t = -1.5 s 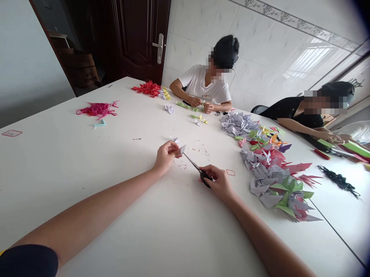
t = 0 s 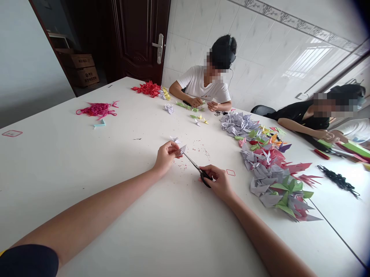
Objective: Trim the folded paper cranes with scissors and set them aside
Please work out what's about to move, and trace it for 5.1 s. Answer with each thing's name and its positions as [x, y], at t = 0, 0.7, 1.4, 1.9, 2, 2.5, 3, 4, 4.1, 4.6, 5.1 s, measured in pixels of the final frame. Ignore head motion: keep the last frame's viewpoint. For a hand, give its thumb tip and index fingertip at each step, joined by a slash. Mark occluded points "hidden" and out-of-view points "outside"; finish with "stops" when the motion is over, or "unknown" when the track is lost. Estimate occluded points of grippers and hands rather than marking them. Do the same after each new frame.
black-handled scissors: [200, 171] [200, 171] [200, 171] [201, 170] [201, 170] [199, 171] [203, 169] [210, 137] [204, 141] [192, 149] [189, 152]
small lavender paper crane: [182, 149] [182, 150] [182, 149] [181, 149] [181, 149] [181, 149] [182, 149] [195, 121] stops
left hand: [183, 151]/[177, 151] [182, 152]/[178, 151] [182, 151]/[177, 151] [184, 150]/[176, 152] [184, 151]/[176, 152] [181, 152]/[176, 151] [182, 152]/[178, 152] [174, 145]/[175, 144] [174, 145]/[175, 144] [169, 147]/[172, 144] [165, 147]/[167, 142]
right hand: [204, 179]/[199, 171] [204, 178]/[199, 171] [201, 179]/[198, 172] [200, 178]/[200, 170] [200, 178]/[200, 170] [202, 179]/[199, 172] [203, 177]/[202, 169] [204, 137]/[207, 141] [201, 143]/[205, 145] [190, 154]/[193, 152] [187, 155]/[191, 156]

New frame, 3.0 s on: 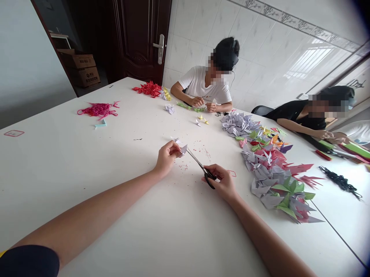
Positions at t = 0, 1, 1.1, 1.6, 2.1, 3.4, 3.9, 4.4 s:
black-handled scissors: [204, 169] [211, 137] [205, 141] [193, 149] [190, 153] [197, 164] [198, 169] [203, 165]
small lavender paper crane: [183, 149] [196, 122] stops
small lavender paper crane: [176, 140] [175, 141] [174, 140] [174, 141] [172, 142] [181, 144] [180, 152] [180, 154]
left hand: [183, 153]/[179, 152] [175, 145]/[176, 145] [175, 146]/[176, 144] [170, 147]/[173, 144] [166, 148]/[168, 142] [177, 151]/[181, 146] [181, 152]/[183, 149] [184, 152]/[182, 154]
right hand: [204, 178]/[203, 170] [205, 138]/[208, 141] [202, 143]/[206, 145] [191, 154]/[194, 152] [188, 156]/[192, 156] [194, 169]/[195, 167] [196, 174]/[197, 171] [204, 173]/[202, 166]

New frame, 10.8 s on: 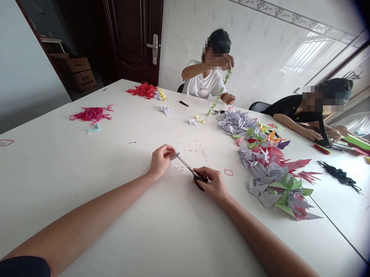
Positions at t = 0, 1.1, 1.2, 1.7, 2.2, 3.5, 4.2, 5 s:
left hand: [180, 152]/[175, 153] [174, 153]/[173, 154] stops

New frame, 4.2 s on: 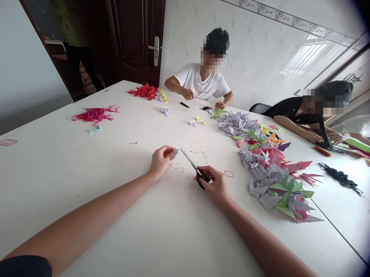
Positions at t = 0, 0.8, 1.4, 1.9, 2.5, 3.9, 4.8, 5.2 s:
left hand: [176, 151]/[175, 154] [176, 152]/[176, 154] [175, 153]/[176, 154] [176, 152]/[176, 154] [179, 156]/[178, 155] [179, 154]/[177, 154] [179, 155]/[179, 155] [181, 157]/[181, 153]

